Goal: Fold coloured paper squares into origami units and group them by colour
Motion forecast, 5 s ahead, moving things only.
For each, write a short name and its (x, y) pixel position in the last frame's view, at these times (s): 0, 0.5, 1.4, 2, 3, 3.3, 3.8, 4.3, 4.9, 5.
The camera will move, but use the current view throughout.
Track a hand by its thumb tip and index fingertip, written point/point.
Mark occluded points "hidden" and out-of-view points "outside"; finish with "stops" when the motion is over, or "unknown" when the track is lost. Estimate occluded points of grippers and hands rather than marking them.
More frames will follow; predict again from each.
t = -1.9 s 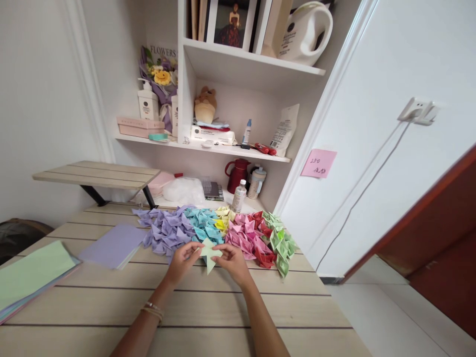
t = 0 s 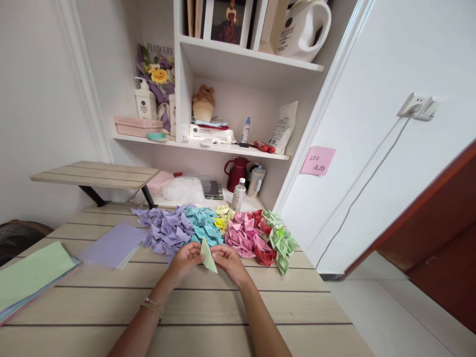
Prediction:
light green origami unit: (207, 257) (210, 257) (211, 251) (210, 255) (210, 244) (210, 247) (208, 249) (208, 254) stops
right hand: (213, 257)/(209, 253) (214, 259)/(211, 252) (216, 252)/(211, 247) (217, 253)/(215, 253) (220, 244)/(216, 248) (217, 248)/(216, 248) (214, 254)/(214, 243) (217, 256)/(210, 252) (212, 254)/(210, 249) (212, 253)/(210, 249)

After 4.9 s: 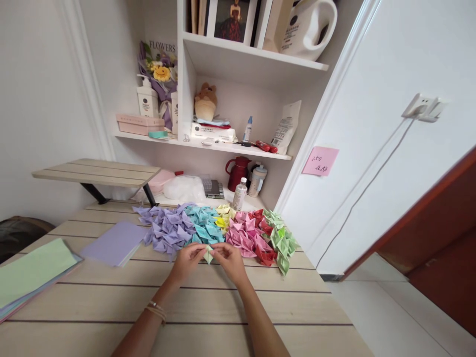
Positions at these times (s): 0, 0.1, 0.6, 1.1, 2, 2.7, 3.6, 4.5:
light green origami unit: (208, 255) (209, 255) (207, 259) (205, 256) (209, 249) (205, 251) (204, 250) (205, 244)
left hand: (207, 252)/(210, 250) (208, 253)/(209, 251) (209, 253)/(209, 258) (206, 250)/(206, 254) (203, 247)/(204, 246) (206, 254)/(206, 243) (210, 255)/(206, 249) (199, 243)/(201, 238)
right hand: (213, 253)/(211, 248) (213, 252)/(211, 248) (215, 257)/(211, 257) (211, 258)/(209, 254) (215, 252)/(210, 249) (213, 252)/(211, 250) (213, 254)/(210, 251) (219, 249)/(213, 246)

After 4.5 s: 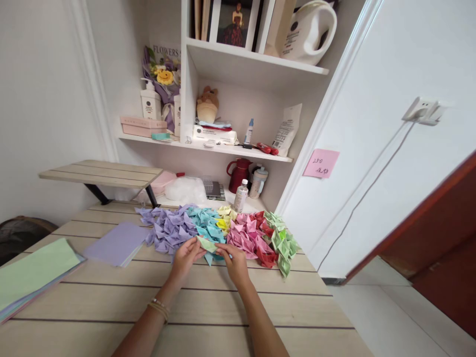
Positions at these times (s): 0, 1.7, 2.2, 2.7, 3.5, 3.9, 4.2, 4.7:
light green paper square: (34, 271) outside (14, 275) (173, 232) (210, 237) (215, 238) (215, 234) (209, 237)
left hand: (201, 243)/(203, 239) (217, 259)/(222, 266) (217, 257)/(222, 264) (207, 247)/(209, 242) (199, 244)/(199, 243) (202, 245)/(198, 246) (200, 243)/(197, 239) (207, 252)/(207, 245)
right hand: (220, 250)/(215, 247) (47, 290)/(35, 280) (43, 294)/(46, 298) (195, 232)/(195, 233) (224, 251)/(225, 246) (228, 246)/(229, 248) (232, 243)/(232, 233) (224, 251)/(222, 248)

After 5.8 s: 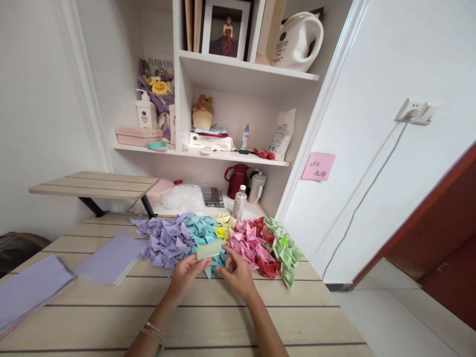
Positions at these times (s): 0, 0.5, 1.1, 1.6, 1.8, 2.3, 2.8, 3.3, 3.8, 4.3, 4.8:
light green paper square: (210, 250) (211, 251) (212, 263) (210, 263) (211, 263) (213, 265) (215, 270) (217, 280) (213, 288) (206, 281) (213, 268)
left hand: (206, 263)/(207, 259) (208, 268)/(207, 265) (204, 261)/(205, 259) (203, 261)/(205, 259) (203, 261)/(206, 259) (207, 263)/(208, 261) (207, 264)/(207, 264) (210, 265)/(210, 267) (211, 271)/(211, 269) (206, 267)/(203, 265) (207, 267)/(207, 265)
right hand: (219, 270)/(221, 251) (222, 262)/(221, 263) (218, 265)/(216, 266) (217, 264)/(216, 259) (217, 265)/(215, 267) (219, 263)/(218, 270) (217, 271)/(215, 256) (221, 273)/(217, 269) (218, 277)/(209, 275) (217, 285)/(214, 277) (222, 266)/(221, 265)

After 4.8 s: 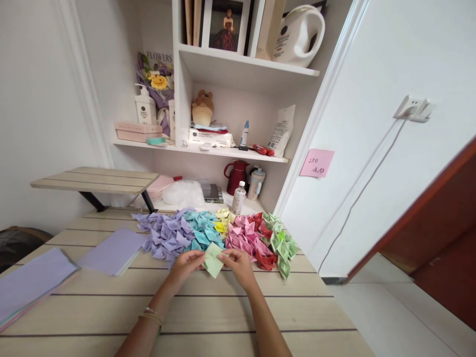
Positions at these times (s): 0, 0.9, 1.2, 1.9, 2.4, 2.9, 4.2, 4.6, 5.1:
light green paper square: (213, 260) (210, 257) (211, 256) (206, 254) (207, 259) (203, 254) (214, 264) stops
left hand: (207, 259)/(207, 257) (206, 256)/(199, 250) (208, 260)/(208, 254) (207, 258)/(206, 251) (208, 261)/(206, 248) (206, 259)/(208, 248) (211, 264)/(211, 254) (209, 261)/(209, 259) (210, 265)/(208, 262)
right hand: (221, 258)/(220, 257) (217, 259)/(216, 252) (216, 262)/(216, 248) (214, 262)/(212, 253) (217, 263)/(213, 251) (210, 264)/(209, 257) (216, 263)/(216, 254) (216, 261)/(213, 262) (213, 267)/(215, 261)

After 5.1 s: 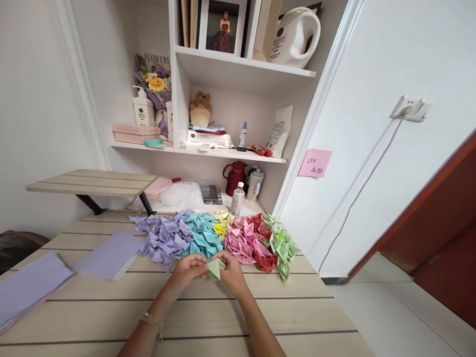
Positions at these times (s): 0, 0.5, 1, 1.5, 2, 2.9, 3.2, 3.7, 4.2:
right hand: (212, 270)/(213, 264) (213, 267)/(212, 259) (212, 268)/(215, 264) (214, 264)/(213, 260) (215, 263)/(220, 257) (213, 266)/(213, 262) (215, 267)/(212, 254) (220, 259)/(218, 256) (214, 261)/(210, 264)

